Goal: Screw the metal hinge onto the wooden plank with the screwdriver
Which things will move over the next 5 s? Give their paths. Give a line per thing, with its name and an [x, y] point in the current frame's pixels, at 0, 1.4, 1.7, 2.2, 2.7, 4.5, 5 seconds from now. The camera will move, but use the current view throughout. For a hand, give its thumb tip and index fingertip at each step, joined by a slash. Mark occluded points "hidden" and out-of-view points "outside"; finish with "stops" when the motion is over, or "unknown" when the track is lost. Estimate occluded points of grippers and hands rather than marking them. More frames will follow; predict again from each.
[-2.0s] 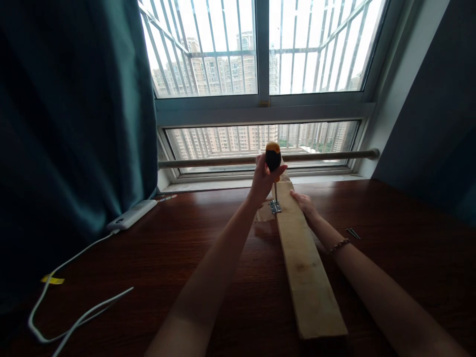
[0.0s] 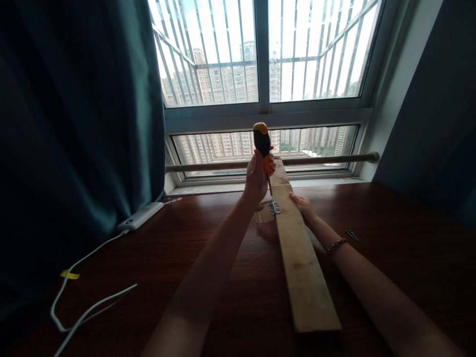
black and orange screwdriver: [266, 156] [244, 226] stops
metal screw: [349, 236] [349, 236] [349, 236] [344, 230] [328, 210] hidden hidden
left hand: [258, 149]/[272, 152] [252, 218]/[250, 219] stops
right hand: [289, 194]/[286, 199] [300, 188]/[298, 194] [334, 210]/[334, 211] [344, 231]/[344, 230] [330, 213]/[331, 211] [293, 200]/[293, 197] [352, 238]/[351, 237]

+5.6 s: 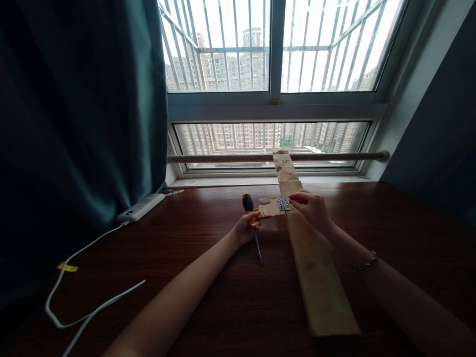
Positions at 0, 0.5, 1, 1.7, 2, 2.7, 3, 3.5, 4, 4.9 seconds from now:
black and orange screwdriver: [253, 223] [253, 222] [253, 223] [229, 206] [220, 170] [254, 178] [255, 176] [264, 179] [259, 176] [258, 175]
left hand: [260, 213]/[260, 212] [260, 213]/[261, 211] [260, 212]/[260, 211] [232, 190]/[236, 197] [231, 155]/[224, 173] [268, 168]/[258, 181] [270, 168]/[259, 181] [279, 170]/[269, 181] [275, 165]/[264, 179] [275, 165]/[263, 179]
right hand: [291, 200]/[288, 200] [289, 205]/[286, 205] [281, 219]/[278, 187] [280, 216]/[279, 192] stops

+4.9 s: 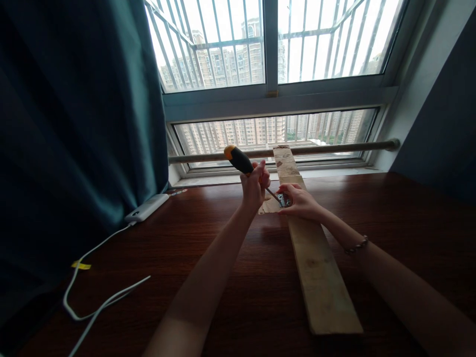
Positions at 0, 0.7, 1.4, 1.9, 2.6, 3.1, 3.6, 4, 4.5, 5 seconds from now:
black and orange screwdriver: [252, 172] [266, 167] [267, 167] [267, 163] [275, 166] [274, 167] [278, 171] [277, 172] [283, 165] [281, 168]
left hand: [269, 160]/[259, 175] [280, 164]/[275, 169] [283, 166]/[275, 163] [279, 170]/[271, 158] [284, 172]/[281, 163] [286, 168]/[278, 167] [293, 177]/[281, 173] [292, 178]/[281, 175] [286, 172]/[287, 168] [288, 172]/[285, 173]

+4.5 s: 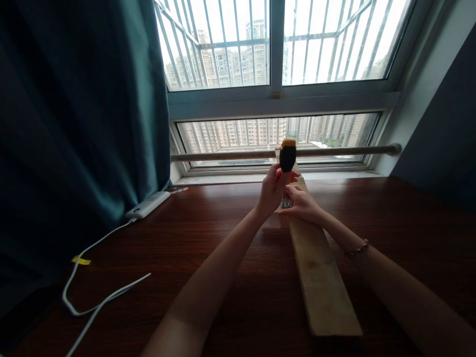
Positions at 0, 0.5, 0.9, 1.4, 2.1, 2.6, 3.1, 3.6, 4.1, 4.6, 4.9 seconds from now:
black and orange screwdriver: [286, 167] [284, 169] [283, 167] [284, 168] [284, 168] [270, 157] [263, 162] [250, 159] [256, 167] [263, 170] [266, 170]
left hand: [289, 174]/[290, 169] [292, 173]/[288, 174] [280, 170]/[286, 170] [293, 178]/[288, 174] [293, 174]/[290, 170] [270, 158]/[276, 153] [262, 159]/[267, 160] [250, 153]/[254, 155] [262, 154]/[260, 164] [273, 160]/[269, 169] [281, 164]/[276, 170]
right hand: [280, 213]/[280, 190] [281, 213]/[280, 191] [280, 213]/[280, 191] [280, 213]/[280, 190] [280, 213]/[280, 190] [281, 213]/[280, 191] [281, 213]/[280, 191] [281, 215]/[279, 188] [321, 205]/[315, 206] [320, 211]/[312, 219] [319, 211]/[313, 220]

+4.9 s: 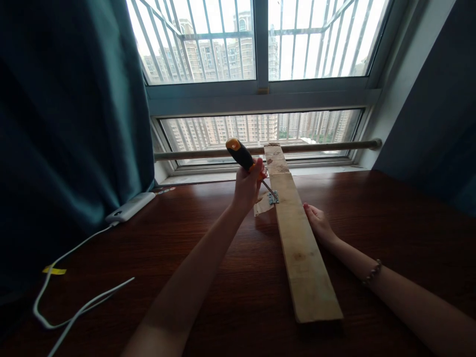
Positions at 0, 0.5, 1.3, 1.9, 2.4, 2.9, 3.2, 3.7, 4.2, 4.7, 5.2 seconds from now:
black and orange screwdriver: [250, 167] [262, 166] [266, 169] [274, 170] [280, 167] [273, 166] [268, 154] [254, 163] [256, 163] [259, 163] [275, 157]
left hand: [264, 160]/[260, 166] [279, 167]/[274, 175] [283, 178]/[273, 174] [288, 180]/[278, 173] [283, 179]/[285, 173] [277, 174]/[282, 172] [274, 166]/[273, 158] [261, 166]/[255, 163] [264, 166]/[259, 163] [268, 168]/[263, 163] [283, 165]/[276, 154]

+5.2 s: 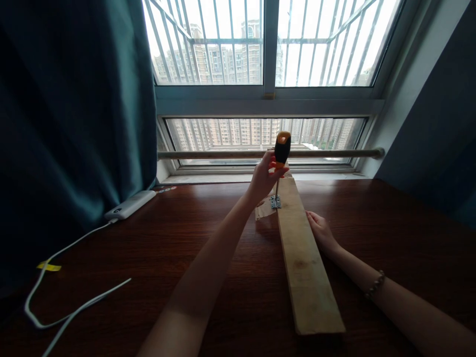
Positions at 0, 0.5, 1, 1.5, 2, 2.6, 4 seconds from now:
black and orange screwdriver: [280, 162] [270, 161] [271, 162] [276, 165] [281, 173] [284, 168] [248, 167]
left hand: [289, 170]/[282, 159] [279, 169]/[276, 162] [280, 171]/[276, 165] [284, 174]/[278, 165] [295, 180]/[286, 176] [289, 177]/[289, 168] [252, 164]/[246, 162]

